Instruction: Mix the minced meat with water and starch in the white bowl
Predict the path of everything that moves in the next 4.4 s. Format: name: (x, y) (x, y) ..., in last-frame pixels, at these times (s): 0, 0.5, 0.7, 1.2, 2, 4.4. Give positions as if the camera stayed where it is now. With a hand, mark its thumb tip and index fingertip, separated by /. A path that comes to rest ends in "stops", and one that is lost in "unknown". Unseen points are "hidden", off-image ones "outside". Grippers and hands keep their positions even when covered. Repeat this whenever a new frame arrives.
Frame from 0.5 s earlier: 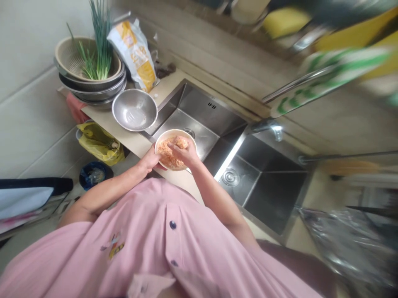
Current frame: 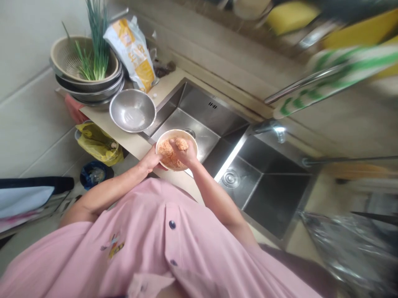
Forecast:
white bowl of minced meat: (176, 150) (174, 152) (174, 152) (171, 151) (177, 152) (168, 155)
left hand: (171, 156)/(169, 141) (173, 154)/(170, 143) (174, 154)/(171, 145) (171, 154)/(169, 144) (172, 158)/(172, 143) (165, 164)/(165, 151)
right hand: (167, 139)/(174, 148) (171, 145)/(166, 145) (173, 148)/(167, 147) (177, 150)/(168, 145) (171, 152)/(174, 144) unknown

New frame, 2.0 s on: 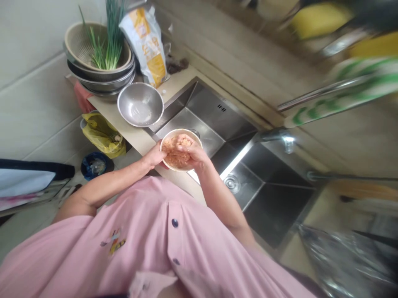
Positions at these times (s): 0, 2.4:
white bowl of minced meat: (181, 150) (172, 152)
left hand: (175, 156)/(176, 141) (167, 160)/(169, 148)

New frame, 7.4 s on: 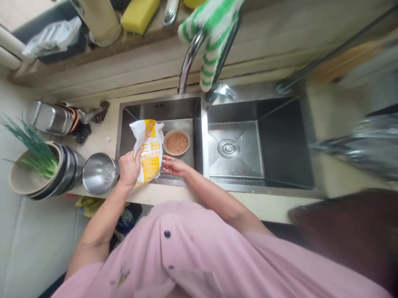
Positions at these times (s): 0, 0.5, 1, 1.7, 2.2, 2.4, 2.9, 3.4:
white and yellow starch bag: (148, 151) (145, 160) (149, 160) (147, 163) (148, 160) (149, 159) (148, 159) (61, 135)
left hand: (139, 151)/(139, 158) (143, 150)/(138, 160) (148, 150)/(145, 160) (146, 150)/(143, 161) (149, 150)/(148, 159) (150, 148)/(148, 158) (145, 149)/(144, 158) (63, 150)/(75, 143)
right hand: (158, 163)/(160, 157) (158, 184)/(151, 177) (159, 183)/(154, 180) (157, 182)/(154, 180) (158, 179)/(157, 178) (159, 178)/(157, 176) (157, 174)/(155, 172) (171, 157)/(173, 149)

